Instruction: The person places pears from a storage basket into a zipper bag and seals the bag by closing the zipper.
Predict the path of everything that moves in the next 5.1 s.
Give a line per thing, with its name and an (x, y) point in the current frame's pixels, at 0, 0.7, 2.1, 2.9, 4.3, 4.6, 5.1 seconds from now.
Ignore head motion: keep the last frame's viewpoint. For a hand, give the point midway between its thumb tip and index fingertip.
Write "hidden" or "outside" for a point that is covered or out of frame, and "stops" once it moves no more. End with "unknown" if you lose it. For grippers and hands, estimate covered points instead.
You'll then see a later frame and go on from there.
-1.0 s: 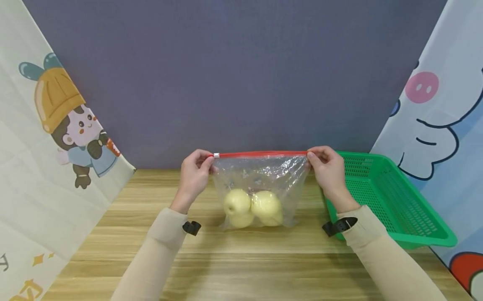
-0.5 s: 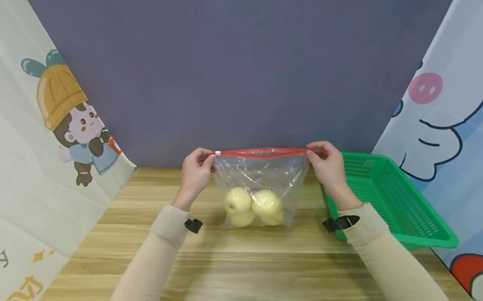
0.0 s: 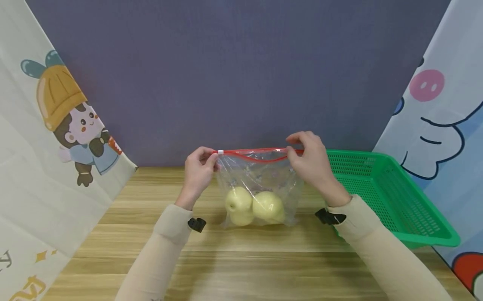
right hand: (290, 145) (246, 148) (227, 154) (232, 156) (241, 158) (243, 159) (248, 159)

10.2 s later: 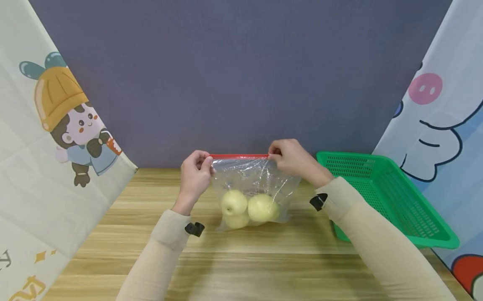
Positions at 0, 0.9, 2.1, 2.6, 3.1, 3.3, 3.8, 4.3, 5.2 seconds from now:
clear zipper bag of pears: (255, 191) (253, 191) (251, 192) (251, 192) (251, 192) (250, 192) (250, 191) (251, 190) (253, 168)
left hand: (213, 159) (211, 159) (208, 160) (208, 159) (208, 160) (207, 160) (207, 159) (209, 155) (216, 140)
right hand: (270, 158) (278, 158) (289, 159) (294, 159) (298, 159) (300, 158) (300, 157) (298, 155) (300, 142)

